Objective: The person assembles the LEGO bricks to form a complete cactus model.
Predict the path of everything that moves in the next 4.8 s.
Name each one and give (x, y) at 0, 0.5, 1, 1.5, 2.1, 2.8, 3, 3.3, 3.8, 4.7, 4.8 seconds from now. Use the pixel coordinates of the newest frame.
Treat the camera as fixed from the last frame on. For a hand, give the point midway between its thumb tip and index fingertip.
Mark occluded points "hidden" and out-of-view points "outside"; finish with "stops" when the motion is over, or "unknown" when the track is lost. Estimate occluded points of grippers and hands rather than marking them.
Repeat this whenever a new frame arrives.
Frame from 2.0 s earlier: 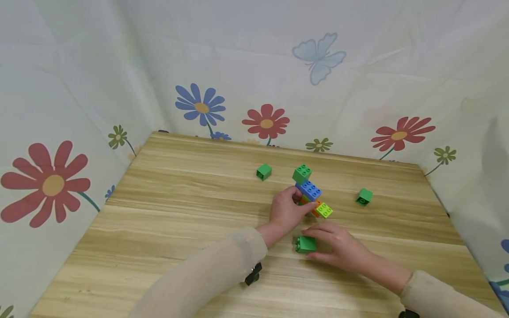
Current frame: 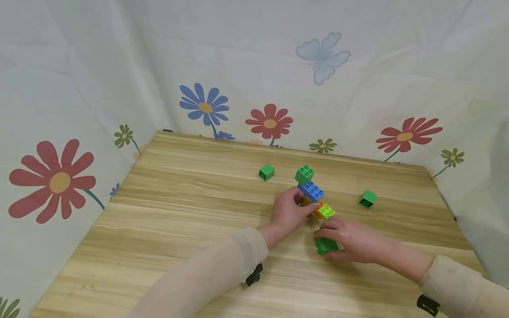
green toy brick: (326, 246) (326, 249) (335, 240) (342, 226) (339, 230) (337, 230) (342, 227) (347, 216) (344, 208) (331, 208) (331, 208)
right hand: (313, 245) (314, 247) (328, 238) (336, 222) (333, 227) (331, 227) (335, 224) (341, 214) (338, 205) (327, 206) (326, 206)

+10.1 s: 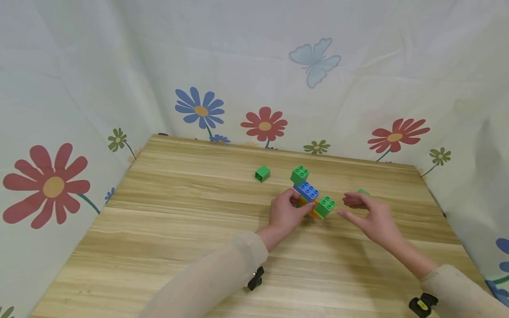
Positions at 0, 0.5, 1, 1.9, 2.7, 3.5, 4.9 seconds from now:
green toy brick: (363, 193) (363, 193) (361, 197) (361, 196) (355, 196) (352, 200) (352, 202)
right hand: (334, 203) (349, 193) (354, 191) (354, 194) (348, 195) (349, 193) (345, 203)

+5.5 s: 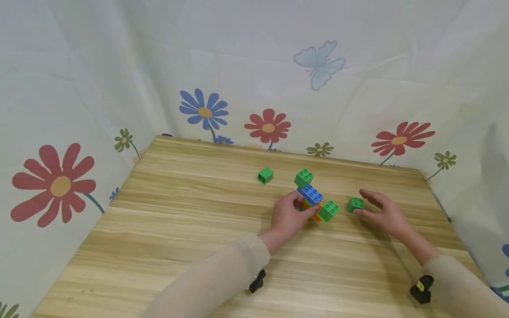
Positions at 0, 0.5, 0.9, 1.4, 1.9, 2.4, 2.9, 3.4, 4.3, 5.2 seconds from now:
green toy brick: (355, 205) (356, 205) (351, 198) (338, 188) (325, 189) (320, 190) stops
right hand: (350, 199) (348, 202) (345, 195) (335, 185) (321, 187) (316, 190) (314, 193) (314, 194) (316, 192) (325, 211)

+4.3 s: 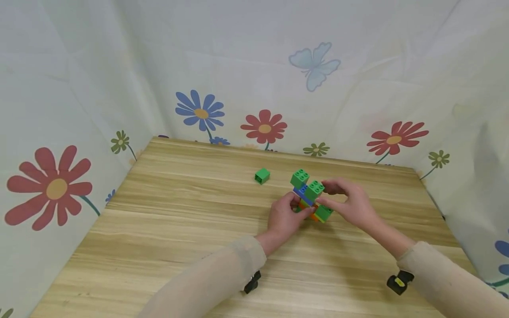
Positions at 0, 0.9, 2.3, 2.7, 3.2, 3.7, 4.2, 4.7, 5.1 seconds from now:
green toy brick: (262, 176) (262, 176) (262, 176) (263, 175) (262, 175) (262, 174) (261, 181) (257, 186) (259, 185)
left hand: (303, 204) (303, 204) (269, 182) (261, 172) (260, 173) (259, 175) (257, 179) (255, 183) (258, 186)
right hand: (313, 192) (321, 211) stops

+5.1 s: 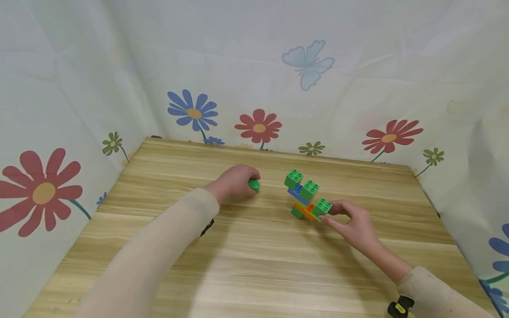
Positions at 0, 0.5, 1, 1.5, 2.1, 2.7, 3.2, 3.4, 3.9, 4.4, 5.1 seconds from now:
green toy brick: (254, 185) (255, 183) (264, 186) (268, 195) (267, 198) (267, 198) (265, 196) (268, 193) (291, 183) (311, 177) (314, 178)
left hand: (253, 186) (255, 184) (262, 186) (264, 194) (261, 197) (263, 196) (263, 195) (266, 193) (288, 184) (307, 179) (310, 179)

